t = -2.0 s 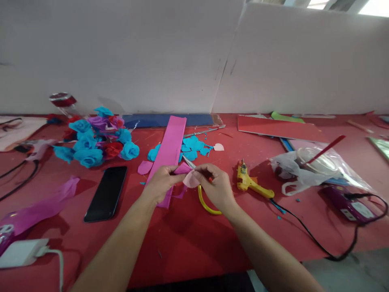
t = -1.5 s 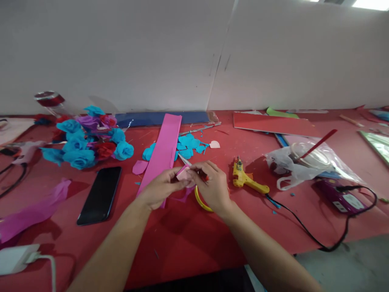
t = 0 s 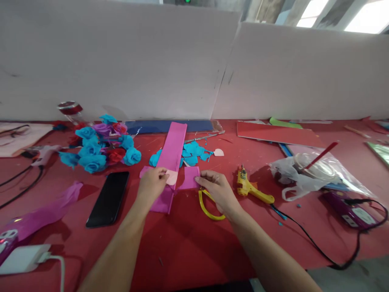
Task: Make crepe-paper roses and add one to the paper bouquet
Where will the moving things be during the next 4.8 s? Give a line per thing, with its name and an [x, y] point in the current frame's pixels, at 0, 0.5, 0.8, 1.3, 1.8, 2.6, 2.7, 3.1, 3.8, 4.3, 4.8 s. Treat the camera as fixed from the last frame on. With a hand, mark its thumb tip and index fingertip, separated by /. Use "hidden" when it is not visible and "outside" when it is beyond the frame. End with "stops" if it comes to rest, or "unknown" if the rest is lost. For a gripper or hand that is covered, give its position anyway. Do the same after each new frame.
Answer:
small folded magenta crepe-paper piece: [191, 177] [189, 180] [181, 174] [165, 163] [178, 172] [183, 175] [183, 173] [179, 171] [183, 166] [185, 164] [185, 167]
medium pale pink petal template: [219, 152] [219, 152] [219, 152] [212, 148] [207, 144] [193, 162] [194, 162] [207, 154] [186, 168] stops
left hand: [172, 172]/[171, 170] [192, 180]/[189, 183] [185, 173]/[179, 176] [169, 163]/[164, 167] [181, 173]/[180, 170] [186, 173]/[186, 169] [186, 172]/[185, 169] [182, 168]/[178, 170] [187, 170]/[188, 166] [190, 171]/[192, 166] [189, 173]/[186, 167]

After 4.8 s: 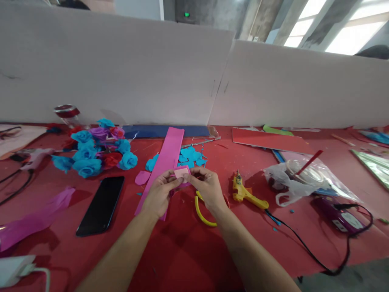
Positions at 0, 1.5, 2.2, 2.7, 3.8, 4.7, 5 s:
scissors with yellow and red handles: [198, 196] [198, 196] [198, 196] [199, 193] [186, 200] [190, 200] [190, 198]
small folded magenta crepe-paper piece: [182, 173] [181, 170] [182, 184] [172, 172] [170, 163] [173, 166] [171, 166]
medium pale pink petal template: [182, 174] [179, 173] [180, 188] [166, 176] [166, 168] [169, 173] [167, 171]
left hand: [186, 178]/[182, 172] [183, 178]/[184, 171] [186, 187]/[184, 182] [174, 174]/[168, 172] [173, 166]/[167, 166] [175, 168]/[170, 170] [173, 166]/[169, 166]
right hand: [186, 174]/[185, 175] [183, 177]/[185, 176] [182, 188]/[185, 189] [212, 207]/[206, 192] [180, 212]/[184, 190] [186, 212]/[187, 194] [187, 208]/[188, 194]

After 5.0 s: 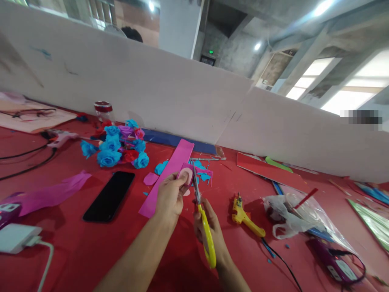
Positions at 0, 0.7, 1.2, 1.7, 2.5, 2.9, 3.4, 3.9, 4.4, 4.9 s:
scissors with yellow and red handles: [199, 205] [201, 209] [200, 212] [206, 212] [210, 218] [211, 220] [221, 203] [218, 190] [200, 197] [200, 199]
small folded magenta crepe-paper piece: [187, 173] [183, 173] [178, 175] [182, 180] [181, 185] [182, 185] [183, 186] [193, 187] [175, 171] [177, 172]
medium pale pink petal template: [185, 176] [182, 175] [177, 176] [180, 182] [180, 187] [181, 187] [182, 188] [194, 185] [174, 169] [176, 171]
left hand: [188, 174]/[184, 172] [187, 173]/[184, 169] [184, 175]/[181, 169] [187, 183]/[185, 178] [185, 188]/[183, 174] [185, 189]/[182, 174] [187, 191]/[184, 174] [200, 190]/[197, 187] [178, 172]/[175, 171] [182, 172]/[180, 173]
right hand: [193, 215]/[194, 202] [196, 217]/[196, 206] [194, 219]/[193, 212] [206, 224]/[201, 205] unknown

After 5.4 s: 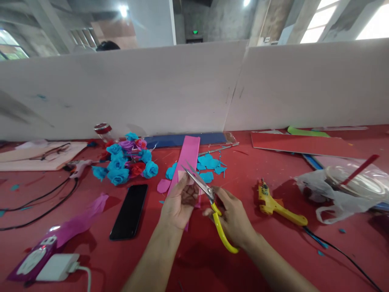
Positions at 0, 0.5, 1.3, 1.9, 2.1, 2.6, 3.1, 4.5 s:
scissors with yellow and red handles: [213, 202] [215, 204] [217, 205] [216, 206] [217, 206] [221, 195] [236, 191] [231, 189]
small folded magenta crepe-paper piece: [183, 177] [179, 177] [180, 182] [181, 181] [182, 181] [191, 185] [209, 195] [198, 185]
medium pale pink petal template: [181, 175] [178, 175] [180, 180] [181, 180] [182, 180] [191, 183] [209, 193] [196, 182]
left hand: [188, 174]/[187, 176] [183, 173]/[182, 176] [190, 181]/[186, 180] [189, 181]/[187, 178] [190, 181]/[187, 180] [199, 185]/[198, 183] [211, 199]/[209, 196] [201, 183]/[197, 183]
right hand: [208, 209]/[207, 195] [210, 209]/[207, 196] [210, 212]/[209, 196] [210, 212]/[211, 205] [211, 213]/[214, 208] [211, 202]/[215, 196] [217, 197]/[225, 185] [220, 195]/[219, 190]

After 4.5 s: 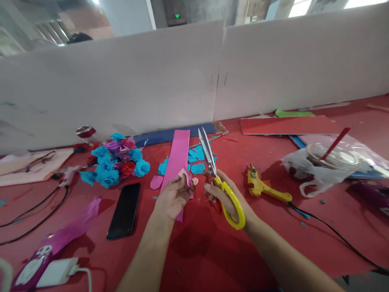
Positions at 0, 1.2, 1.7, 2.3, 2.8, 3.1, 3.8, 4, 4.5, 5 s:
scissors with yellow and red handles: [216, 178] [227, 175] [228, 176] [226, 175] [217, 176] [222, 176] [212, 179] [206, 187] stops
small folded magenta crepe-paper piece: [187, 178] [200, 181] [203, 184] [206, 184] [207, 187] [206, 181] [180, 173] [175, 177] stops
medium pale pink petal template: [183, 174] [201, 200] stops
left hand: [189, 175]/[185, 175] [200, 183]/[197, 184] [204, 186]/[202, 182] [200, 182]/[199, 182] [205, 186]/[203, 182] [211, 189]/[205, 181] [180, 171]/[176, 172] [180, 174]/[174, 173] [181, 176]/[182, 173] [179, 175]/[180, 172]
right hand: [205, 185]/[205, 179] [210, 180]/[216, 171] [209, 185]/[215, 173] [208, 183]/[215, 171] [205, 187]/[207, 173] [207, 183]/[212, 171] [205, 189]/[208, 175] [203, 194]/[202, 175] [200, 197]/[198, 178] [204, 194]/[202, 180]

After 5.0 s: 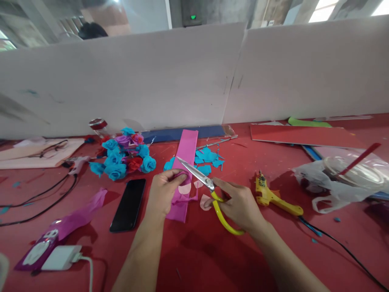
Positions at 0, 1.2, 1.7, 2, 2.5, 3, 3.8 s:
scissors with yellow and red handles: [214, 191] [204, 200] [204, 203] [214, 185] [224, 184] stops
small folded magenta crepe-paper piece: [182, 177] [183, 187] [184, 186] [166, 171] [168, 180] [149, 185] [162, 203]
long pink crepe-paper strip: [185, 160] [185, 160] [185, 160] [185, 160] [185, 160] [185, 160] [186, 170]
left hand: [188, 175]/[188, 172] [186, 179]/[184, 184] [183, 178]/[185, 184] [171, 168]/[168, 167] [169, 172]/[167, 169] [152, 184]/[155, 176] [171, 196]/[176, 192]
right hand: [211, 198]/[209, 183] [199, 209]/[199, 194] [199, 208]/[198, 198] [210, 191]/[213, 184] [223, 190]/[227, 182] [197, 193]/[196, 186] [195, 187]/[192, 187]

